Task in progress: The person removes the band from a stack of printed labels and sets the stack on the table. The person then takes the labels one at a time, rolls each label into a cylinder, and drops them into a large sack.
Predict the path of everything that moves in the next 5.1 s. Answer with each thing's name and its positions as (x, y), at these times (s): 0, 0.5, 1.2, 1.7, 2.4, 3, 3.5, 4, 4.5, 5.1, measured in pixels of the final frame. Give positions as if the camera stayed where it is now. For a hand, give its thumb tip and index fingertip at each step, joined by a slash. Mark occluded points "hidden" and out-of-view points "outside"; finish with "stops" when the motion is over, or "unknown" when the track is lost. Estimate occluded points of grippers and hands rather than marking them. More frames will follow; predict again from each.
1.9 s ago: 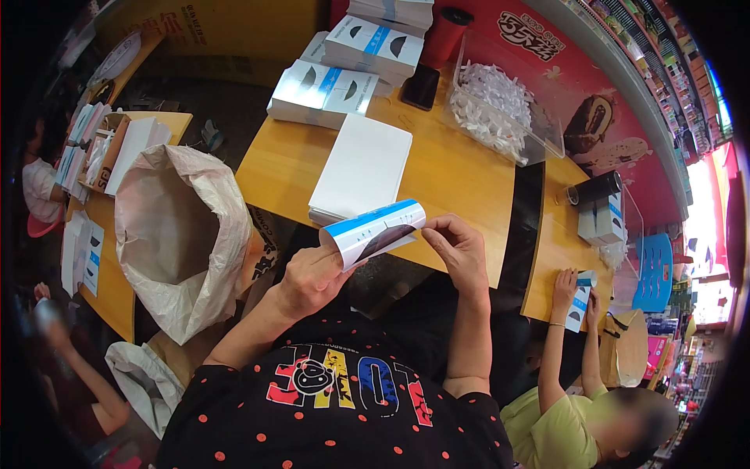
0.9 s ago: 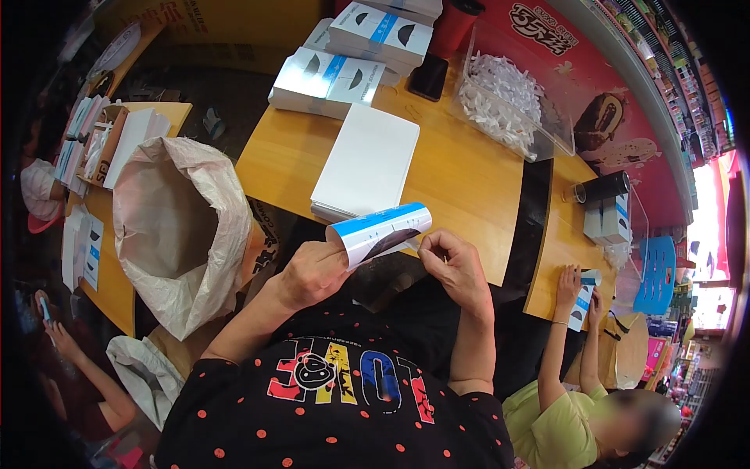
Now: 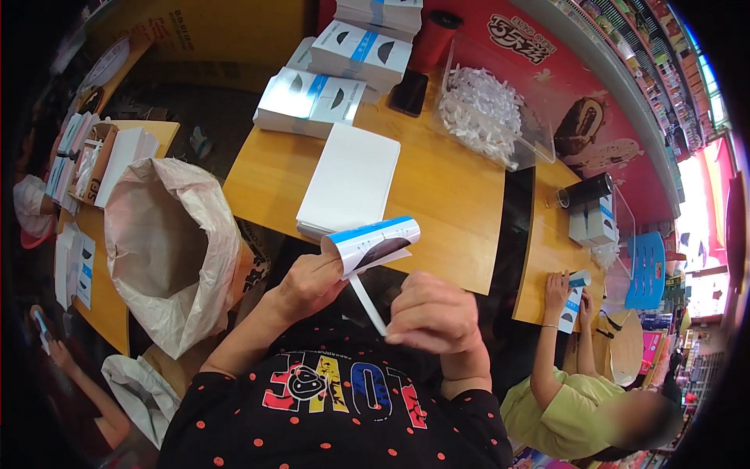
printed umbrella label: (373, 245) (348, 222) (333, 208) (319, 213) (348, 228) (363, 233) (364, 238) (208, 213) hidden hidden
printed umbrella label: (350, 177) (350, 177) (350, 177) (350, 177) (350, 177) (350, 177) (350, 177) (350, 177) (350, 177) (321, 252)
white adhesive backing strip: (368, 305) (393, 270) (427, 219) hidden hidden hidden hidden hidden hidden hidden
left hand: (349, 273)/(355, 260) (327, 252)/(331, 227) (321, 235)/(318, 217) (291, 218)/(304, 213) (321, 232)/(335, 226) (349, 244)/(353, 233) (327, 226)/(346, 235) (173, 239)/(200, 229) (162, 254)/(144, 241) (280, 237)/(311, 238)
right hand: (386, 336)/(395, 324) (376, 292)/(384, 248) (437, 228)/(443, 222) (464, 122)/(470, 114) (395, 234)/(402, 233) (371, 242)/(379, 230) (409, 242)/(389, 250) (417, 233)/(396, 219) (364, 248)/(361, 232) (374, 299)/(367, 294)

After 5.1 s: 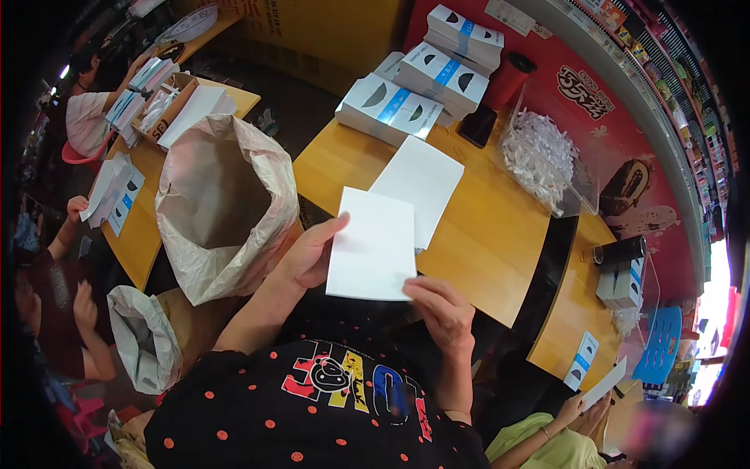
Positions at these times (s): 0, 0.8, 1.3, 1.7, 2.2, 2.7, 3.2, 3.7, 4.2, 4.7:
printed umbrella label: (373, 245) (404, 268) (416, 257) (412, 255) (408, 257) (409, 259) (409, 261) (404, 247) (418, 249) (416, 248)
left hand: (344, 217)/(371, 226) (382, 276)/(403, 282) (388, 270)/(399, 266) (396, 265)/(406, 259) (392, 260)/(401, 260) (389, 252)/(399, 252) (389, 257)/(403, 259) (395, 261)/(405, 253) (416, 268)/(420, 255) unknown
right hand: (416, 294)/(412, 286) (443, 273)/(439, 269) (454, 277)/(457, 273) (449, 272)/(453, 270) (444, 270)/(447, 265) (441, 268)/(440, 266) (442, 271)/(438, 265) (442, 278)/(457, 263) (456, 277)/(464, 269) (454, 274)/(462, 267)

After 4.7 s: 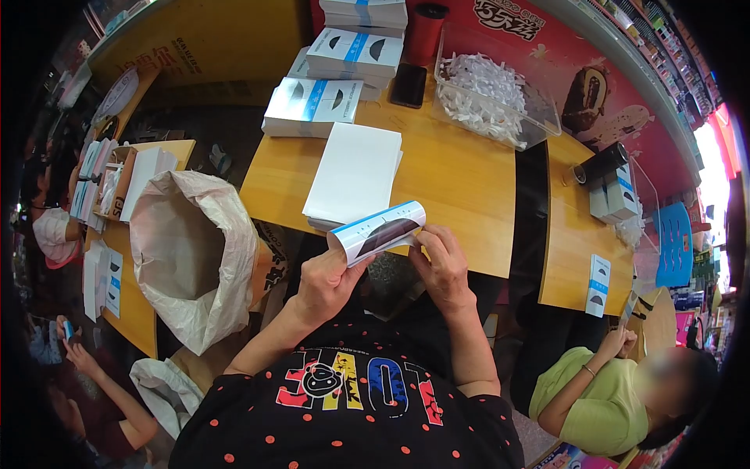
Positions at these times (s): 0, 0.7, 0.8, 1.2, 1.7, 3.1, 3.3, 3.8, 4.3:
printed umbrella label: (377, 231) (377, 237) (378, 239) (378, 244) (379, 241) (345, 217) (332, 206) (352, 213) (366, 224)
white adhesive backing strip: hidden hidden hidden (394, 256) (398, 274) hidden hidden hidden hidden
right hand: (417, 247)/(419, 238) (421, 247)/(429, 238) (430, 241)/(432, 237) (417, 249)/(419, 249) (416, 291)/(421, 291) (504, 81)/(510, 71) (416, 174)/(416, 167) (397, 215)/(402, 215) (385, 234)/(383, 225)

